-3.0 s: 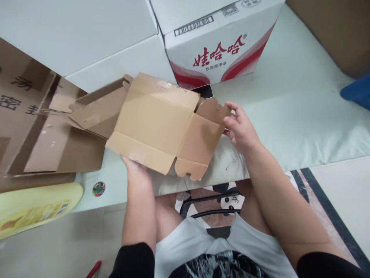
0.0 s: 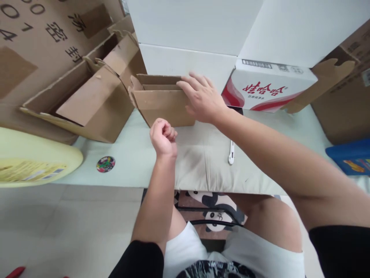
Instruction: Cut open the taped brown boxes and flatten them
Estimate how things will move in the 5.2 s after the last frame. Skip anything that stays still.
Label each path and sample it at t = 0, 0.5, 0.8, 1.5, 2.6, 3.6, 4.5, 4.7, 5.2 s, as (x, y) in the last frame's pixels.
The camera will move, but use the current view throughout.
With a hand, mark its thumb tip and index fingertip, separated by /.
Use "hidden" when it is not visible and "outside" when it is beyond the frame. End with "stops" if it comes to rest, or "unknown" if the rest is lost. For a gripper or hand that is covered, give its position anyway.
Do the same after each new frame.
taped brown cardboard box: (164, 100) (221, 133) (245, 134) (262, 130) (255, 137) (254, 135) stops
left hand: (166, 122)/(164, 130) (155, 121)/(162, 130) (200, 129)/(203, 124) unknown
right hand: (189, 105)/(176, 89) (243, 139)/(247, 140) (266, 155)/(262, 159) (270, 149)/(294, 130) (269, 152)/(270, 139) (268, 153)/(273, 139) stops

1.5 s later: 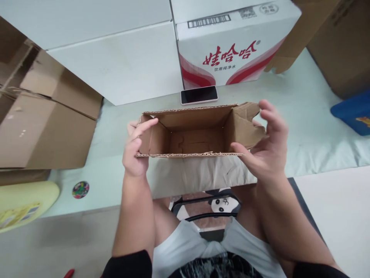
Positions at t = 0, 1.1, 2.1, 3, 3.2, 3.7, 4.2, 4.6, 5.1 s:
taped brown cardboard box: (197, 133) (193, 143) (193, 140) stops
right hand: (231, 145)/(253, 114) (230, 149)/(228, 131) (228, 151)/(231, 131) stops

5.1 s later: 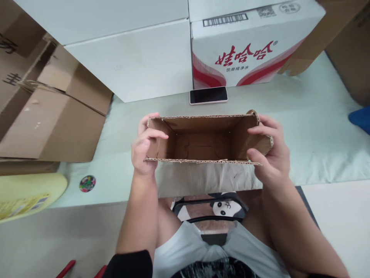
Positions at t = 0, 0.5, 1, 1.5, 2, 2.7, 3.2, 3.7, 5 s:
taped brown cardboard box: (205, 139) (205, 139) (204, 139) (203, 135) (201, 135) (216, 162) (219, 150) (219, 152) (217, 149)
left hand: (146, 143)/(164, 141) (146, 142)/(164, 141) (144, 141)/(165, 140) (145, 138)/(163, 141) (141, 142)/(160, 145) (161, 153)/(179, 143) (162, 151)/(178, 142) (161, 173)/(184, 135) (187, 145)/(170, 144)

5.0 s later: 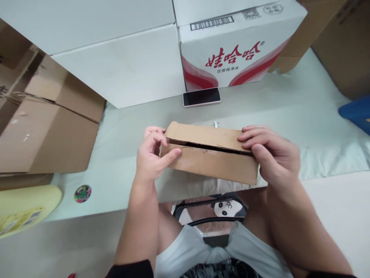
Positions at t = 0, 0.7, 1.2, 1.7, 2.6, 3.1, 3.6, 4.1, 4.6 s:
left hand: (181, 149)/(164, 149) (176, 146)/(173, 142) (174, 144)/(173, 143) stops

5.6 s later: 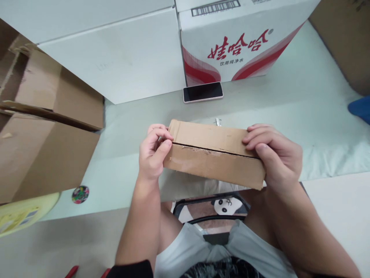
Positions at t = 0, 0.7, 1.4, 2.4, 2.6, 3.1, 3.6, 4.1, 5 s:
taped brown cardboard box: (213, 153) (208, 151) (185, 124) (205, 136) (206, 149) (211, 153) (210, 153) (208, 152) (193, 150)
left hand: (172, 141)/(171, 141) (157, 142)/(157, 141) (158, 131)/(160, 128) unknown
right hand: (255, 143)/(246, 155) (261, 128)/(243, 129) (259, 158)/(231, 129) (245, 163)/(242, 150) (245, 160)/(238, 157) (238, 157)/(230, 162) (240, 156)/(231, 162) (227, 166)/(216, 164) (216, 150)/(212, 143)

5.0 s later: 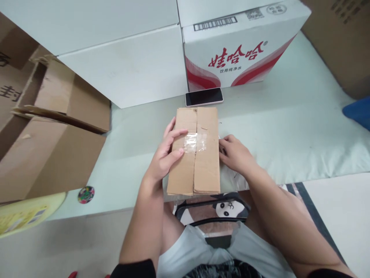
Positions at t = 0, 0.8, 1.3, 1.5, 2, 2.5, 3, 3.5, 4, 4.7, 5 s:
taped brown cardboard box: (195, 151) (193, 151) (193, 151) (193, 151) (195, 152) (202, 155) (207, 155) (214, 156) stops
white utility knife: (220, 147) (220, 147) (219, 147) (219, 147) (223, 149) (283, 142) (301, 141) (271, 161) (272, 171) (263, 169) (263, 170)
left hand: (185, 150)/(187, 134) (184, 149)/(187, 134) (184, 152)/(186, 134) (183, 153)/(186, 134) (185, 153)/(188, 134) (185, 158)/(196, 144) (188, 157)/(200, 143) (196, 160)/(207, 147) (197, 160)/(207, 148) (197, 159)/(207, 148) (198, 157)/(207, 149)
right hand: (217, 152)/(213, 145) (221, 149)/(218, 148) (215, 149)/(216, 146) (216, 148)/(215, 147) (219, 146)/(211, 140) (257, 132)/(259, 128) (279, 136)/(261, 138) (241, 150)/(236, 146) (236, 151)/(229, 148) (231, 152)/(226, 150) (232, 154)/(227, 152)

